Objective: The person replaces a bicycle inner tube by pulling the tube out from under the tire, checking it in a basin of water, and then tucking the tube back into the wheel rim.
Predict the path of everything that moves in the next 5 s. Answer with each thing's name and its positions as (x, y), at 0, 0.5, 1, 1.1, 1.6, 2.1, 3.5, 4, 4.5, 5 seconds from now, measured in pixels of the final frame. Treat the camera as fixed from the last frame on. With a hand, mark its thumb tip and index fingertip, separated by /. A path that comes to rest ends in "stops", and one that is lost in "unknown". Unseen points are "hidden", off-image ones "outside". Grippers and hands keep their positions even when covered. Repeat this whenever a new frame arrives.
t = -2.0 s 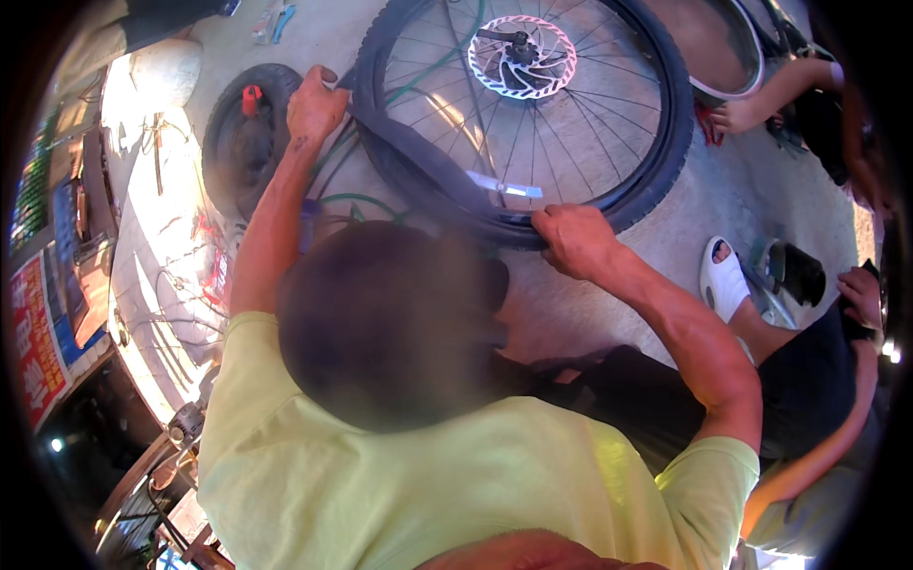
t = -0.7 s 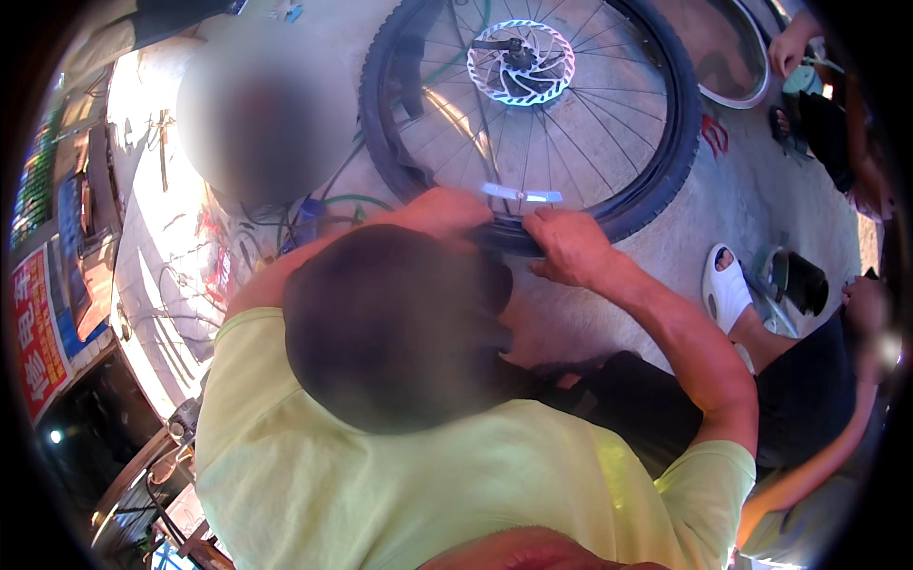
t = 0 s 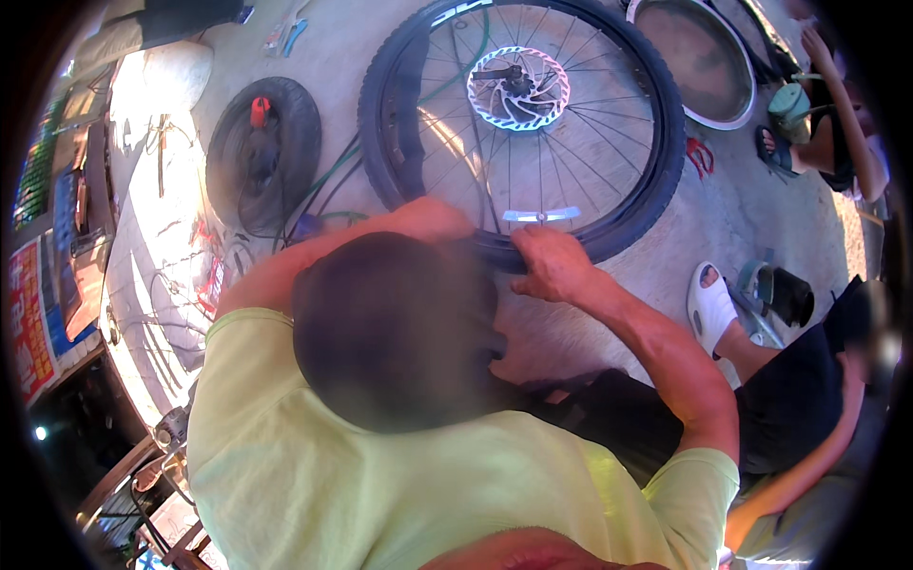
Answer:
left hand: (448, 257)/(466, 238) (438, 255)/(451, 236) (453, 257)/(470, 229) (454, 258)/(469, 232) (459, 253)/(470, 232) (464, 269)/(480, 244) (435, 250)/(447, 225) (586, 258)/(579, 241) (584, 247)/(580, 221) (594, 243)/(582, 214)
right hand: (520, 281)/(517, 246) (524, 281)/(532, 253) (518, 275)/(527, 251) (520, 275)/(529, 251) (521, 276)/(528, 255) (510, 280)/(510, 251) (640, 181)/(627, 187) (638, 185)/(630, 196) (650, 184)/(631, 187) (656, 171)/(638, 175)

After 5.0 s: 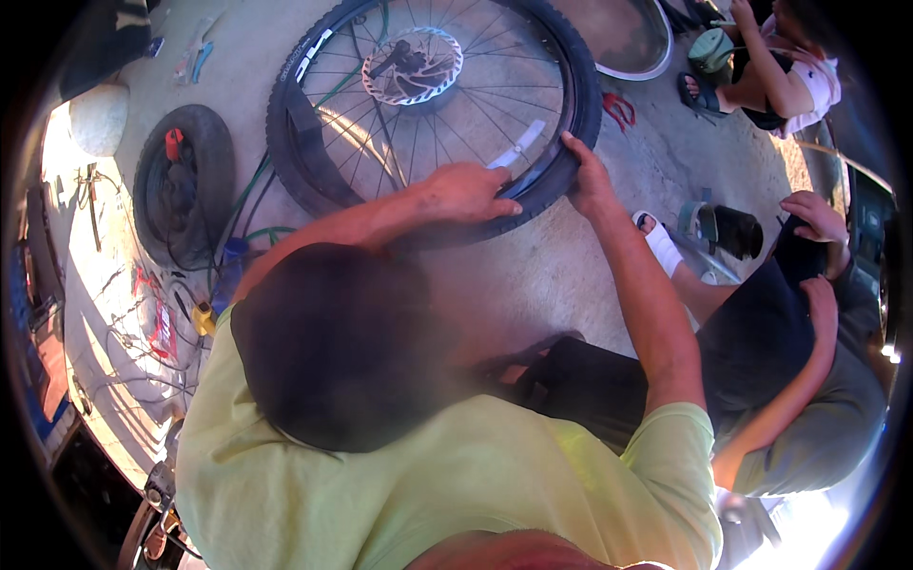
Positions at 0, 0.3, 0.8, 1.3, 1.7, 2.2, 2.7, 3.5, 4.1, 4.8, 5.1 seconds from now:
black rubber inner tube: (305, 145) (306, 148) (309, 149) (304, 141) (306, 138) (325, 171) (331, 163) (325, 177) (315, 171) (310, 177) (317, 180)
left hand: (516, 211)/(501, 185) (491, 230)/(478, 200) (488, 232)/(480, 203) (476, 236)/(471, 206) (485, 235)/(481, 203) (536, 204)/(527, 182) (432, 205)/(444, 189) (389, 223)/(397, 207) (379, 212)/(384, 206) (386, 223)/(381, 218) (388, 219)/(380, 218)
right hand: (571, 129)/(554, 137) (567, 116)/(556, 124) (580, 114)/(566, 135) (578, 80)/(567, 96) (580, 79)/(594, 97) (590, 130)/(564, 135) (580, 124)/(565, 129) (477, 210)/(476, 163) (466, 254)/(460, 221) (467, 247)/(463, 220) (465, 246)/(460, 213)

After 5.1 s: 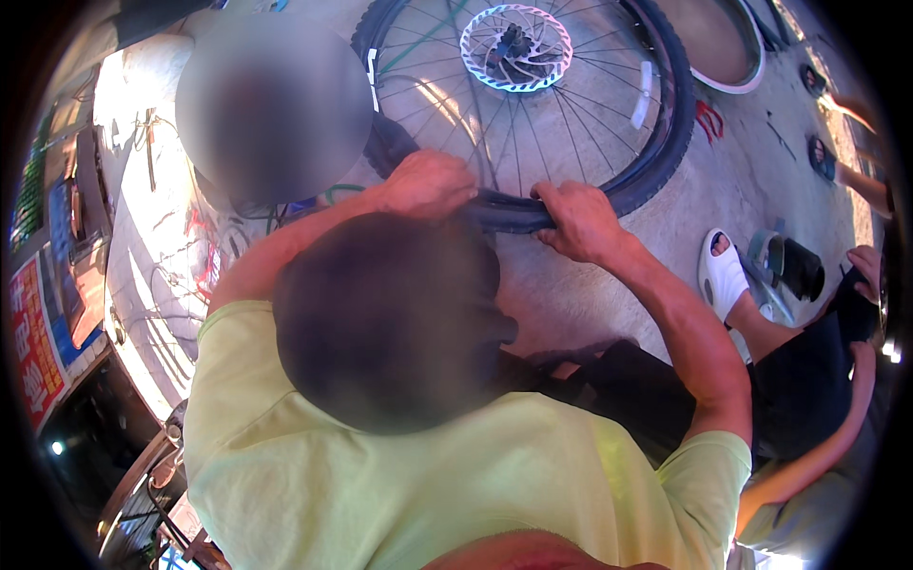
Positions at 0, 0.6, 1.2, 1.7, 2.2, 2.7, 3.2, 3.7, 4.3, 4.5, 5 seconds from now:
black rubber inner tube: (397, 142) (401, 143) (400, 152) (415, 159) (458, 194) (476, 207) (482, 204) (473, 206) (473, 209) (472, 208) hidden
left hand: (469, 193)/(459, 190) (476, 198)/(478, 188) (486, 217)/(484, 198) (496, 243)/(510, 207) (432, 184)/(440, 167) (436, 215)/(451, 188) (445, 210)/(460, 188) (437, 218)/(453, 189) (439, 223)/(454, 199) (430, 221)/(445, 196) (378, 148)/(375, 150)
right hand: (544, 234)/(543, 198) (544, 237)/(544, 220) (554, 233)/(548, 215) (522, 241)/(525, 217) (535, 241)/(538, 219) (551, 241)/(548, 218) (548, 242)/(546, 215) (519, 244)/(519, 219) (499, 244)/(497, 216) stops

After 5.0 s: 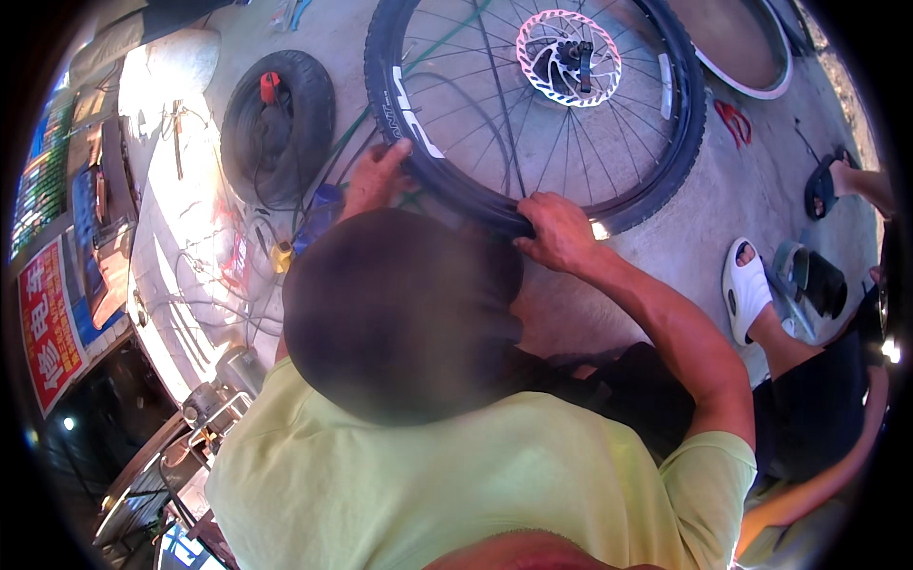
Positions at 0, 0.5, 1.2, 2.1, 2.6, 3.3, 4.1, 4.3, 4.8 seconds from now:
left hand: (405, 145)/(403, 146) (435, 163)/(441, 155) (428, 162)/(452, 171) (440, 210)/(476, 225) (446, 209)/(483, 223) (449, 186)/(489, 199) (419, 157)/(448, 163) (413, 146)/(442, 154) (388, 104)/(399, 111)
right hand: (523, 241)/(525, 216) (522, 240)/(529, 209) (594, 208)/(583, 223) (638, 186)/(619, 185) (655, 166)/(646, 173) (675, 147)/(673, 158) (692, 125)/(674, 133) (692, 133)/(672, 141) (689, 115)/(674, 127)

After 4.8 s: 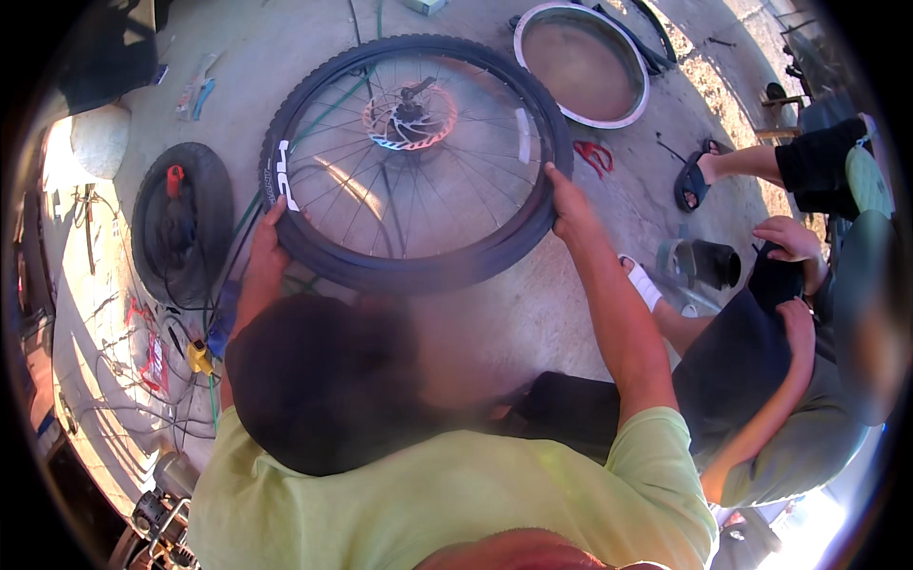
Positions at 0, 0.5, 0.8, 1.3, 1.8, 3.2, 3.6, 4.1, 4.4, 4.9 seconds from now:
left hand: (279, 198)/(289, 204) (294, 220)/(305, 225) (281, 192)/(290, 199) (289, 218)/(296, 218) (279, 167)/(280, 170) (292, 208)/(293, 206) (283, 186)/(286, 186) (278, 174)/(277, 177) (280, 168)/(281, 170) (283, 220)/(296, 222)
right hand: (548, 163)/(537, 176) (544, 190)/(536, 202) (551, 165)/(541, 173) (550, 187)/(535, 201) (551, 158)/(544, 172) (546, 187)/(552, 197) (549, 176)/(543, 184) (544, 166)/(556, 182) (550, 167)/(543, 180) (538, 184)/(546, 196)

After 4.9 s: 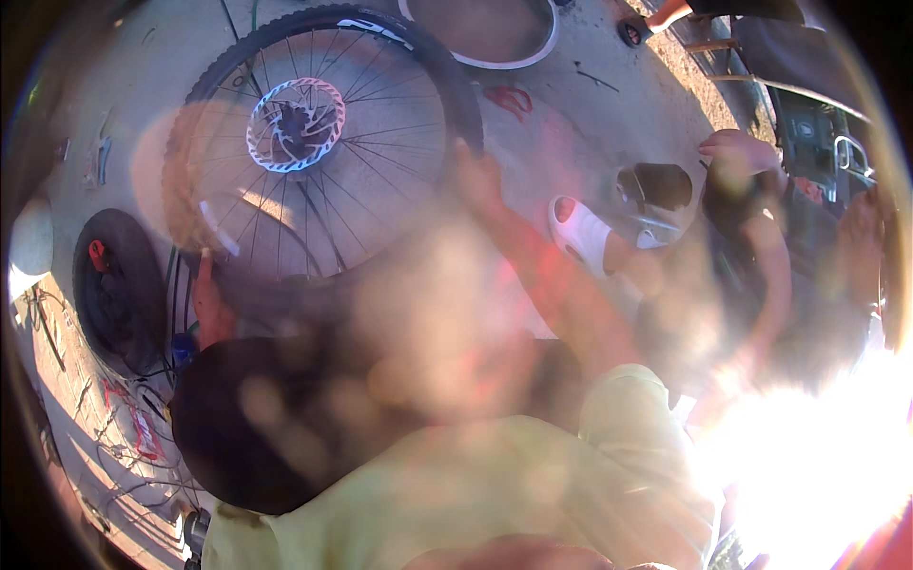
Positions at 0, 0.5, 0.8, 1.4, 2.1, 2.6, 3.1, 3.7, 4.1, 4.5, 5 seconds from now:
left hand: (208, 251)/(223, 247) (191, 223)/(205, 218) (201, 220)/(212, 217) (200, 217)/(209, 218) (195, 212)/(207, 213) (196, 208)/(209, 211) (202, 214)/(206, 216) (194, 211)/(204, 215) (190, 207)/(204, 210) (173, 176)/(180, 176) (179, 199)/(168, 195)
right hand: (458, 144)/(470, 154) (455, 126)/(465, 139) (468, 123)/(466, 132) (468, 124)/(464, 132) (454, 98)/(467, 104) (471, 105)/(461, 117) (477, 81)/(473, 100) (450, 70)/(453, 89) (448, 87)/(463, 90) (458, 112)/(465, 122) (468, 170)/(442, 181)

